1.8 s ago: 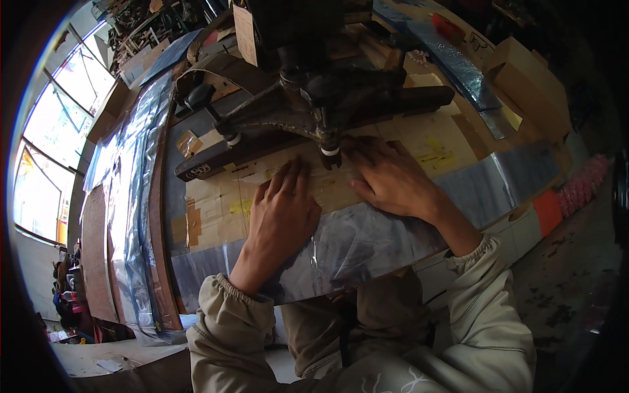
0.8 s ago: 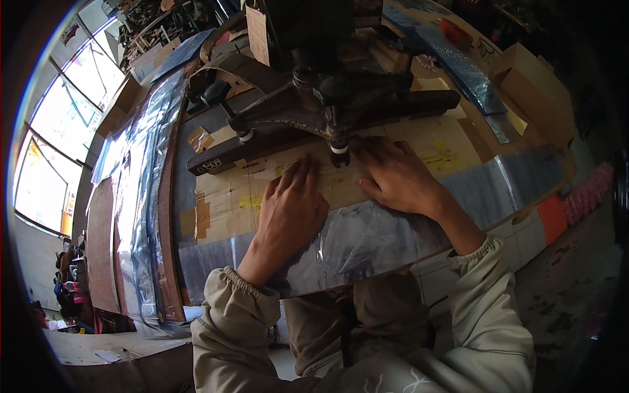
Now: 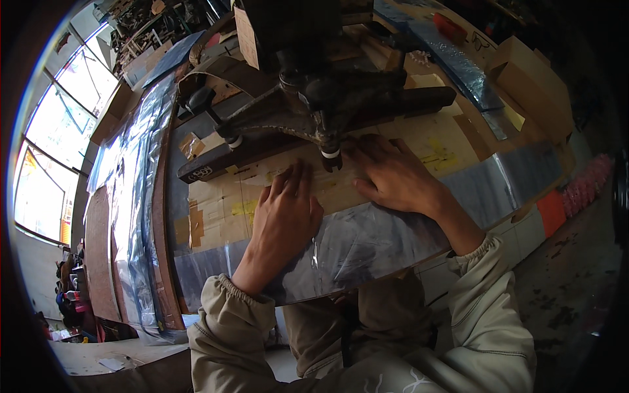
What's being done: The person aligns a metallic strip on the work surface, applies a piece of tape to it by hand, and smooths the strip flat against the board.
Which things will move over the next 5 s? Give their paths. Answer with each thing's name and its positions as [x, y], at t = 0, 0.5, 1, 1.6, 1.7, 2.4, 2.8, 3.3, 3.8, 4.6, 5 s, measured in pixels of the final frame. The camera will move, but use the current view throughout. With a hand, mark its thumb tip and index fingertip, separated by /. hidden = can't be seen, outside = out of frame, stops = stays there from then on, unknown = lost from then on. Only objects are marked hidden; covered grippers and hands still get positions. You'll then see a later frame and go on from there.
left hand: [311, 200]/[304, 164] [310, 200]/[302, 165] [310, 200]/[301, 167] [309, 200]/[301, 172] [309, 201]/[301, 174] [310, 201]/[302, 173] [310, 201]/[302, 174] [310, 199]/[302, 172] [314, 212]/[299, 179] [330, 265]/[332, 249] [324, 267]/[328, 246]
right hand: [357, 181]/[351, 149] [357, 180]/[351, 152] [357, 181]/[352, 152] [358, 181]/[352, 151] [358, 182]/[352, 152] [359, 181]/[353, 151] [359, 181]/[354, 151] [358, 181]/[352, 151] [364, 193]/[363, 161] [361, 263]/[362, 230] [366, 264]/[365, 232]

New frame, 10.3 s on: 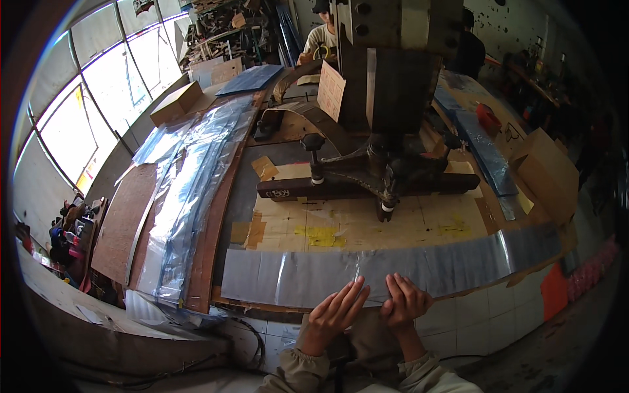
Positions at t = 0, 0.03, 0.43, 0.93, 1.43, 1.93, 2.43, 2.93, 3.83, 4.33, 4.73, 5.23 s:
left hand: [355, 298]/[363, 288] [355, 298]/[362, 287] [360, 296]/[366, 282] [359, 294]/[369, 280] [374, 316]/[360, 272] [343, 224]/[327, 201] [340, 227]/[319, 202] [341, 228]/[320, 202] [378, 289]/[369, 254] [367, 281]/[366, 259] stops
right hand: [389, 299]/[391, 277] [389, 299]/[391, 277] [392, 298]/[393, 273] [393, 298]/[394, 272] [391, 293]/[393, 269] [391, 297]/[392, 273] [389, 300]/[391, 276] [390, 299]/[392, 276] [409, 262]/[408, 249] [413, 263]/[409, 252] [411, 265]/[407, 256] [412, 267]/[405, 259]

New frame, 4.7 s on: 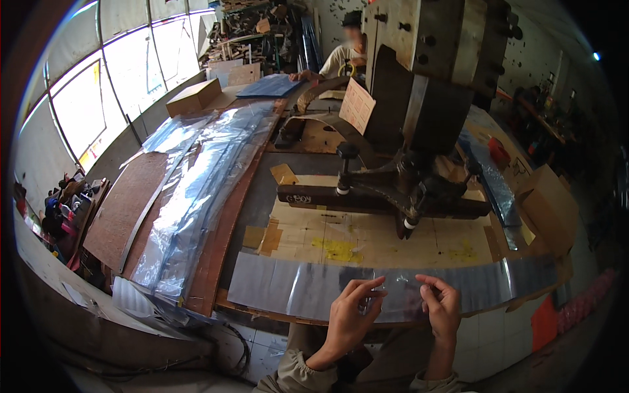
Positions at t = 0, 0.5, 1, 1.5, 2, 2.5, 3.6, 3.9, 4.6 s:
small clear plastic film piece: [400, 297] [401, 298] [402, 300] [412, 309] [436, 305] [413, 327] [409, 329] [409, 330] [404, 332]
left hand: [378, 300]/[382, 278] [376, 302]/[382, 279] [376, 301]/[385, 285] [388, 325]/[393, 306] [413, 314]/[420, 293] [371, 333]/[371, 295] [372, 319]/[381, 295] [379, 325]/[383, 305] [373, 321]/[366, 317]
right hand: [422, 286]/[418, 278] [423, 288]/[416, 280] [423, 286]/[415, 282] [438, 298]/[429, 296] [462, 311]/[458, 285] [432, 326]/[443, 306] [433, 327]/[437, 315] [440, 324]/[440, 313] [424, 339]/[427, 326]

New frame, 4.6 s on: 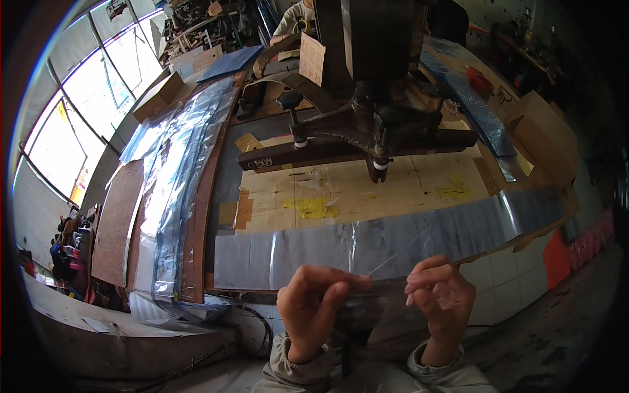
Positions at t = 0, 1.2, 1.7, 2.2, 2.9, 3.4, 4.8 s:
small clear plastic film piece: [386, 290] [378, 321] [382, 290] [368, 239] hidden hidden hidden
left hand: [346, 281]/[339, 277] [368, 351]/[363, 347] [349, 303]/[344, 289] [366, 247]/[359, 218] [368, 247]/[364, 225] stops
right hand: [411, 296]/[414, 279] [378, 357]/[384, 352] [455, 381]/[419, 370] [370, 233]/[370, 207] [374, 234]/[373, 219] [377, 232]/[373, 217] unknown

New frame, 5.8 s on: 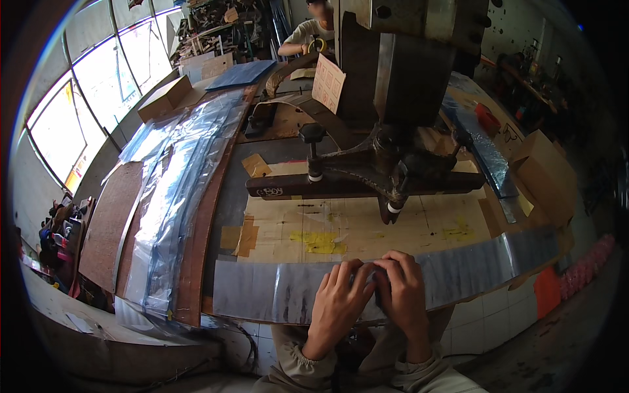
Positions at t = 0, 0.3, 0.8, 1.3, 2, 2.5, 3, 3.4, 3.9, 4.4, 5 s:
left hand: [371, 285]/[368, 266] [365, 284]/[369, 265] [363, 285]/[369, 266] [361, 283]/[368, 263] [366, 285]/[368, 268] [361, 280]/[357, 269] [360, 280]/[356, 278] stops

